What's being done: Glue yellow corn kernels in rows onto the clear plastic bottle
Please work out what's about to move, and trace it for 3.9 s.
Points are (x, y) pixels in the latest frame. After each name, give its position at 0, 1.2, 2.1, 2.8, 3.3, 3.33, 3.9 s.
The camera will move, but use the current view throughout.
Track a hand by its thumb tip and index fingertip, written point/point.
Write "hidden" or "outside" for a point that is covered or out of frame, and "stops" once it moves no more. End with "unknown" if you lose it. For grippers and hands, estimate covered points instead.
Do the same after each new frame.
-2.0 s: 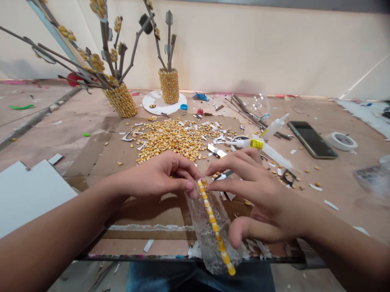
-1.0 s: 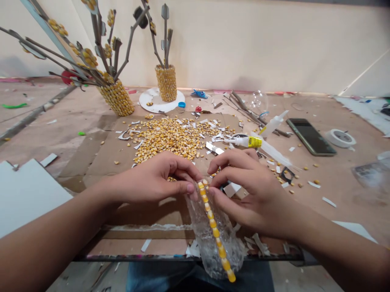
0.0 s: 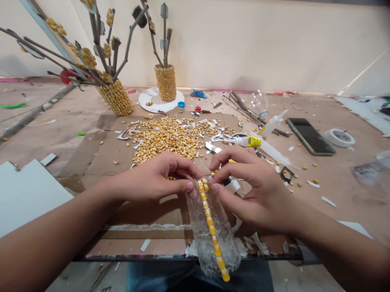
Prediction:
clear plastic bottle with kernel row: (213, 231) (213, 229) (210, 217) (206, 211) (206, 213) (206, 213) (214, 209)
left hand: (202, 191)/(206, 189) (197, 188)/(204, 183) (197, 192)/(206, 176) (190, 184)/(193, 178) (190, 186)/(193, 179) (189, 186)/(192, 180) (199, 184)/(200, 179)
right hand: (217, 183)/(217, 191) (218, 180)/(207, 185) (226, 157)/(225, 155) (232, 193)/(222, 191) (230, 185)/(219, 181) (228, 186)/(218, 182) (224, 172)/(216, 169)

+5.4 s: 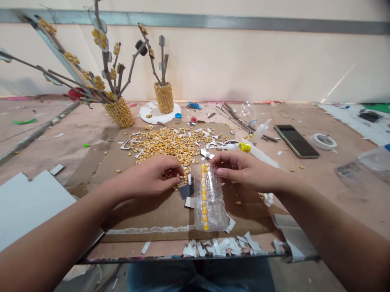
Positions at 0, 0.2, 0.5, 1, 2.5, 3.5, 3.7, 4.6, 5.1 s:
yellow utility knife: (210, 157) (210, 157) (210, 157) (225, 165) (226, 153) (215, 174) (214, 178) (231, 167) (226, 163)
yellow corn kernel: hidden hidden hidden hidden hidden hidden hidden (198, 169) (209, 167)
left hand: (180, 180)/(183, 183) (183, 192)/(186, 190) (183, 192)/(186, 188) (178, 161)/(181, 161) (191, 159)/(186, 161) (199, 171)/(189, 173) (201, 172)/(188, 178) (204, 172)/(196, 179) (209, 169)/(209, 173)
right hand: (211, 175)/(213, 173) (210, 174)/(208, 170) (216, 174)/(211, 163) (223, 155)/(223, 157) (220, 155)/(220, 153) (212, 181)/(203, 167) (212, 186)/(201, 172) (213, 175)/(213, 166) (209, 168)/(214, 172)

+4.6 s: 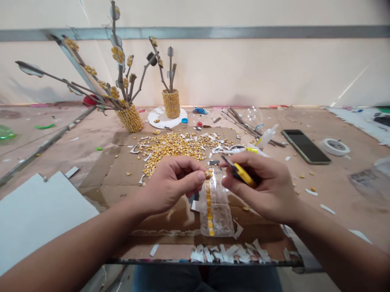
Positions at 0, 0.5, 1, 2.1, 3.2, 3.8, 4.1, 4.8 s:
yellow utility knife: (240, 172) (234, 168) (228, 172) (230, 162) (229, 158) (231, 154) (232, 151) (245, 134)
yellow corn kernel: (207, 174) (217, 171) (217, 181) hidden hidden hidden hidden hidden
left hand: (213, 177)/(205, 183) (218, 173)/(217, 177) (204, 179)/(209, 173) (211, 178)/(218, 173) (202, 172)/(208, 165) (185, 165)/(187, 166) (186, 164)/(185, 168) (192, 151)/(188, 151)
right hand: (221, 179)/(222, 170) (218, 172)/(222, 177) (218, 180)/(225, 186) (218, 180)/(222, 174) (218, 173)/(220, 173) (219, 168)/(222, 167) (220, 163)/(223, 164) (231, 146)/(234, 146)

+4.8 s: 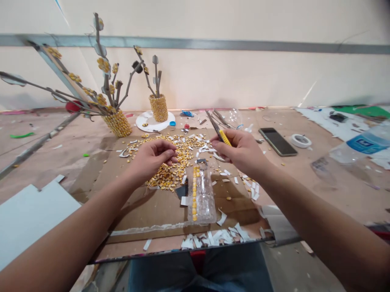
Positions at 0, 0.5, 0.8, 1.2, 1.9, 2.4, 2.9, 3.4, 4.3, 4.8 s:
yellow utility knife: (222, 135) (207, 145) (204, 156) (204, 162) (215, 143) (208, 167) (212, 169) (212, 165) (212, 161) (212, 158)
left hand: (179, 152)/(176, 152) (183, 152)/(177, 152) (181, 153)/(179, 153) (186, 157)/(181, 164) (183, 164)/(177, 170) (198, 170)/(192, 175) (190, 178)/(196, 163) (196, 179)/(201, 169) stops
right hand: (210, 145)/(214, 145) (195, 149)/(203, 152) (195, 162)/(201, 160) (194, 169)/(198, 163) (204, 146)/(214, 152) (195, 173)/(193, 172) (204, 177)/(213, 183) (208, 183)/(215, 181) (204, 178)/(213, 176) (202, 172)/(211, 174)

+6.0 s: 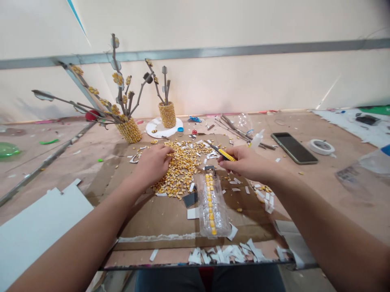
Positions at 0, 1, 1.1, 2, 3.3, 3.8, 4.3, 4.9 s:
yellow utility knife: (224, 154) (223, 155) (223, 156) (222, 156) (214, 180) (214, 178) (214, 182) (225, 172)
yellow corn kernel: hidden hidden hidden hidden hidden hidden (194, 181) (201, 176)
left hand: (171, 156)/(173, 156) (167, 165)/(170, 166) (167, 166)/(171, 167) (163, 165)/(161, 166) (207, 181)/(200, 183) (199, 171)/(196, 180) (197, 180)/(191, 187) (205, 177)/(199, 184)
right hand: (219, 168)/(221, 168) (215, 164)/(222, 169) (214, 165)/(224, 170) (214, 164)/(226, 170) (206, 184)/(202, 180) (200, 186)/(223, 185) (199, 185)/(225, 182) (208, 179)/(209, 176)

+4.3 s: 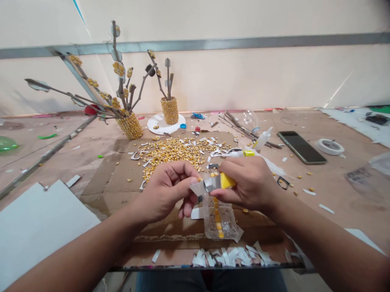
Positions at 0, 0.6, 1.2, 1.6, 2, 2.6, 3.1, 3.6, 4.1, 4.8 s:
yellow utility knife: (221, 182) (234, 171) (303, 116) (269, 131) (233, 183) (229, 170) (228, 168) (228, 168) (235, 151) (233, 153)
yellow corn kernel: (200, 180) (208, 174) hidden hidden hidden hidden hidden hidden hidden hidden
left hand: (206, 179)/(196, 186) (213, 177)/(204, 183) (210, 173)/(200, 182) (203, 186)/(207, 171) (209, 188)/(211, 175) (211, 189)/(213, 175) (210, 189)/(213, 175) (211, 189)/(213, 175) (184, 151)/(181, 158) (176, 168)/(182, 170)
right hand: (205, 185)/(232, 181) (216, 179)/(216, 175) (255, 131)/(257, 144) (242, 152)/(246, 151) (230, 198)/(233, 202) (220, 191)/(227, 182) (218, 193)/(226, 181) (217, 192)/(228, 180) (226, 164)/(231, 165) (227, 166)/(231, 169)

